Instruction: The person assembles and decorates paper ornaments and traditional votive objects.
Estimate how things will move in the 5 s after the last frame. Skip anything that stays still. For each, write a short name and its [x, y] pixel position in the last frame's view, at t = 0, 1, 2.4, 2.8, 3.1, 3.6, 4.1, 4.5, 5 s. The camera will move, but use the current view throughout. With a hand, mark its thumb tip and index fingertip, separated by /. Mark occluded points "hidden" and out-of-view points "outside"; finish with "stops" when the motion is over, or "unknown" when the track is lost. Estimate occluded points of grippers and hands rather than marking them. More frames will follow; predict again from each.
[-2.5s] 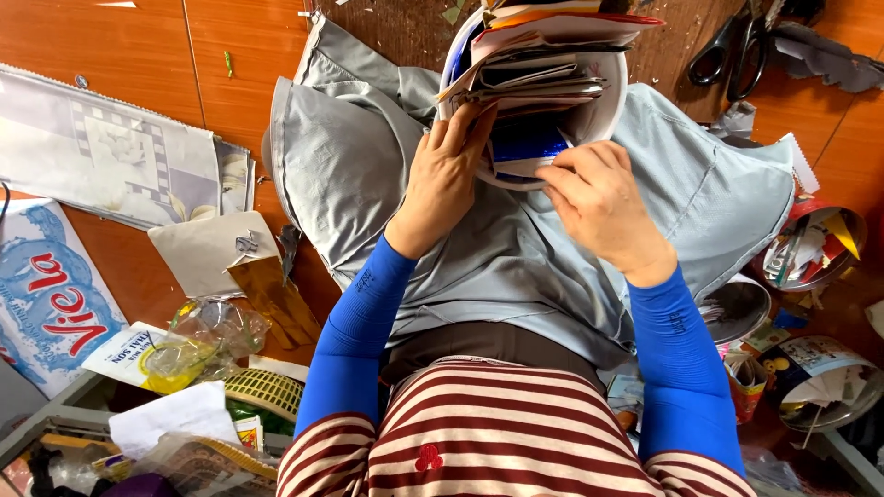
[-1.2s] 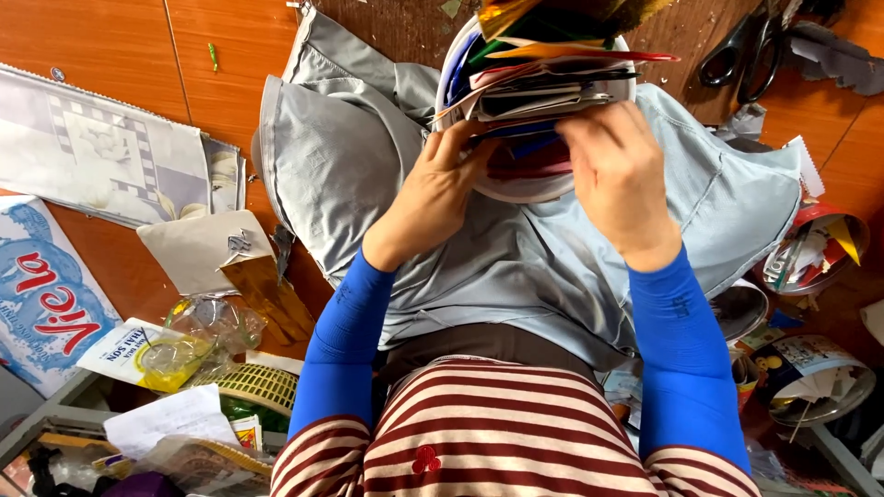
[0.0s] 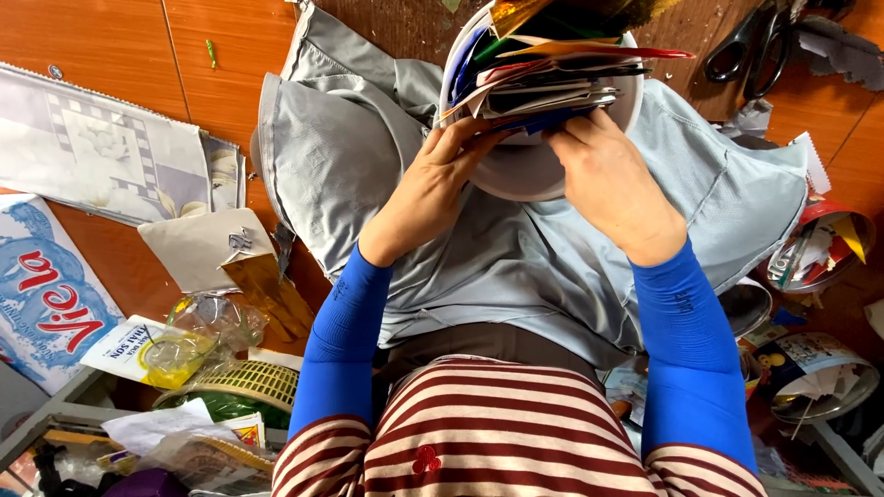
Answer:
white plastic tub of colored papers: [539, 102] [626, 225] hidden hidden hidden hidden hidden hidden hidden
left hand: [460, 175]/[502, 126] [572, 237]/[550, 190] unknown
right hand: [568, 157]/[540, 139] [633, 321]/[617, 313] outside outside outside outside outside outside outside

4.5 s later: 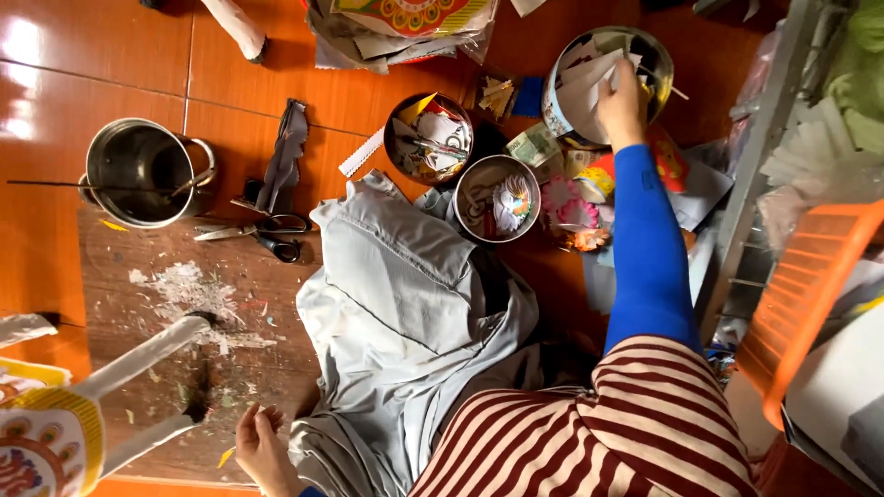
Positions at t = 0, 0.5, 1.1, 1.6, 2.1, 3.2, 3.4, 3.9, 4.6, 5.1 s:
left hand: [256, 415]/[256, 404] [265, 395]/[266, 384] [275, 387]/[273, 372] [285, 395]/[282, 380] [280, 407]/[278, 392] [399, 426]/[403, 412] [393, 430]/[397, 417] [387, 441]/[391, 425] [389, 417]/[391, 401] [393, 415]/[394, 401]
right hand: [600, 82]/[609, 63] [622, 81]/[636, 54] [587, 98]/[634, 69] [595, 109]/[641, 64] [598, 96]/[647, 65] [561, 111]/[589, 62] [560, 117]/[588, 54] [554, 117]/[584, 71] [561, 102]/[576, 71] [559, 95]/[577, 60]

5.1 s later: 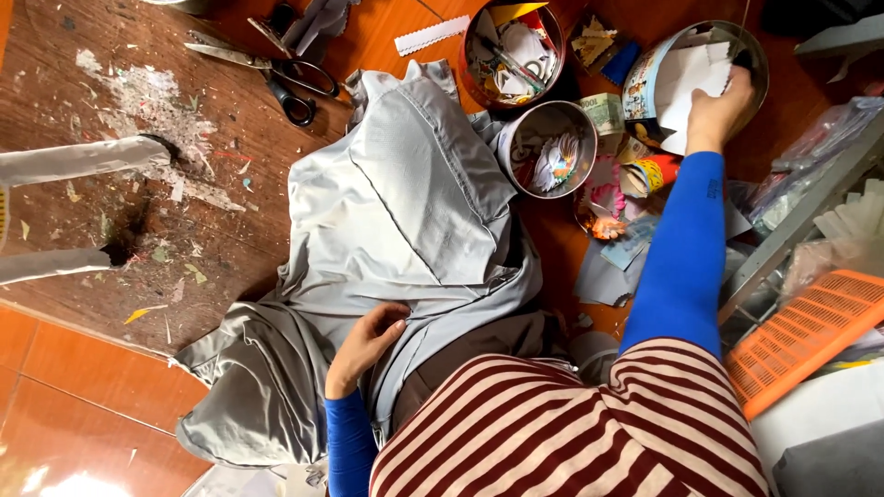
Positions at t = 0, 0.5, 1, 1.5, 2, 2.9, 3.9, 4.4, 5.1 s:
bunch of white serrated paper cutouts: [695, 91] [695, 84] [681, 89] [693, 76] [222, 292] [174, 387] [177, 383] [171, 374] [196, 347]
left hand: [405, 324]/[407, 312] [409, 324]/[409, 311] [412, 334]/[411, 318] [412, 329]/[413, 312] [291, 342]/[286, 323] [246, 341]/[245, 331] [263, 347]/[256, 339] [249, 352]/[252, 343] [243, 353]/[247, 348]
right hand: [690, 92]/[729, 65] [676, 86]/[727, 46] [669, 82]/[682, 65] [692, 60]/[714, 43] [317, 213]/[312, 205] [265, 316]/[248, 295] [263, 357]/[233, 327] [265, 327]/[238, 316] [280, 290]/[266, 281]

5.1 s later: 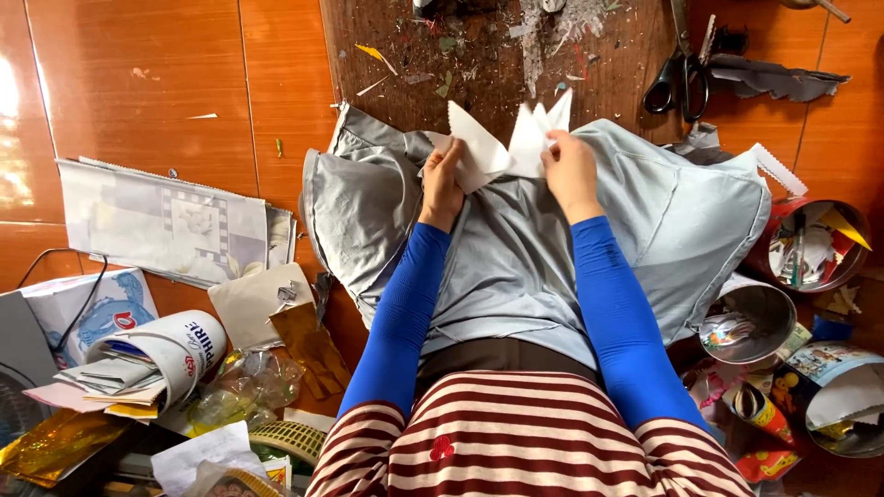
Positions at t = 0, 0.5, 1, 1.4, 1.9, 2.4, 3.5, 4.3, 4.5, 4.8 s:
single white pointed paper cutout: [474, 149] [503, 177] [511, 185] [516, 170] [515, 149] [509, 145] [489, 206] [489, 220] [501, 189] [500, 191]
left hand: [456, 142]/[462, 143] [485, 145]/[498, 146] [509, 157]/[515, 153] [517, 163]/[517, 147] [506, 144]/[507, 143] [497, 135]/[501, 135] [470, 207]/[486, 209] [510, 199]/[514, 217] [510, 186]/[519, 199] [507, 184]/[519, 191]
right hand: [544, 149]/[549, 130] [519, 151]/[519, 148] [513, 157]/[520, 140] [530, 133]/[532, 132] [555, 116]/[558, 111] [551, 118]/[557, 116] [543, 188]/[540, 182] [534, 197]/[514, 193] [530, 162]/[512, 147] [509, 168]/[506, 171]

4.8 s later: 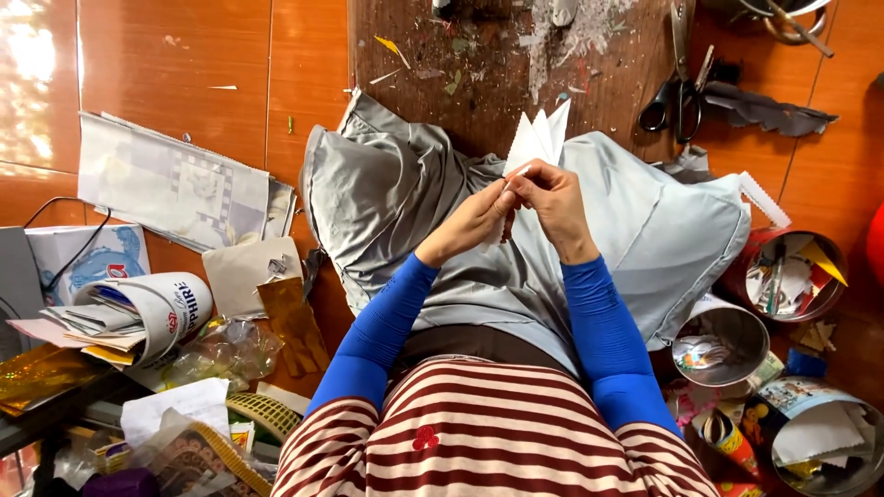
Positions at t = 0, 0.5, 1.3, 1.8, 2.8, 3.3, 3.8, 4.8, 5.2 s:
single white pointed paper cutout: [504, 200] [510, 191] [539, 176] [423, 150] [488, 147] [484, 159] [491, 178] [498, 153] [499, 151]
left hand: [511, 193]/[522, 201] [511, 189]/[512, 210] [464, 214]/[474, 214] [427, 181]/[416, 154] [475, 172]/[474, 141] [458, 170]/[459, 167] [467, 167]/[475, 177] [484, 184]/[488, 160] [481, 188]/[472, 142]
right hand: [513, 178]/[510, 182] [532, 161]/[519, 167] [567, 137]/[565, 151] [470, 170]/[458, 161] [497, 184]/[480, 178] [514, 166]/[500, 157] [520, 174]/[501, 176] [487, 194]/[487, 186] [487, 181]/[493, 175]

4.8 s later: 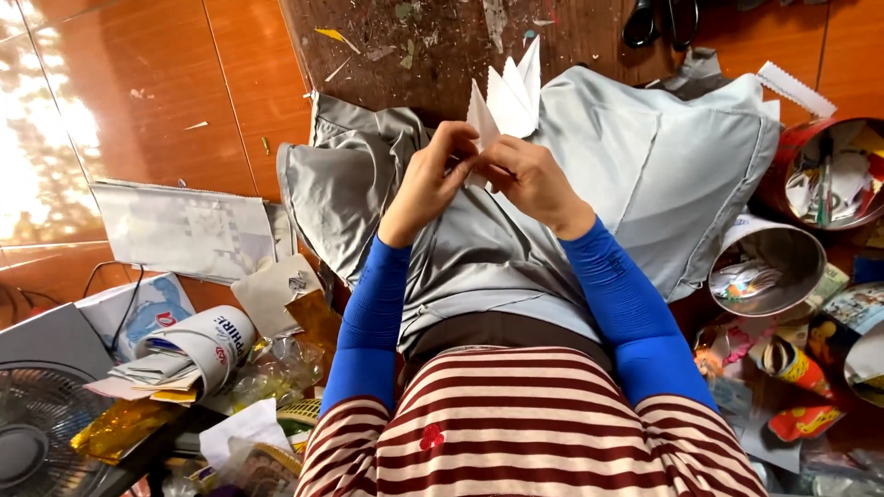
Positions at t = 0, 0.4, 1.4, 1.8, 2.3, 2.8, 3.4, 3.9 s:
single white pointed paper cutout: [481, 124] [483, 119] [494, 118] [507, 109] [530, 60] [542, 62] [558, 68] [570, 77]
left hand: [473, 161]/[472, 133] [471, 165]/[452, 116] [479, 143]/[486, 147] [489, 129]/[498, 136] [501, 89]/[508, 89] [522, 94]/[532, 103] [540, 95]/[549, 103] [553, 101]/[555, 114]
right hand: [478, 171]/[476, 163] [476, 155]/[482, 147] [471, 157]/[483, 139] [499, 143]/[512, 106] outside outside outside outside

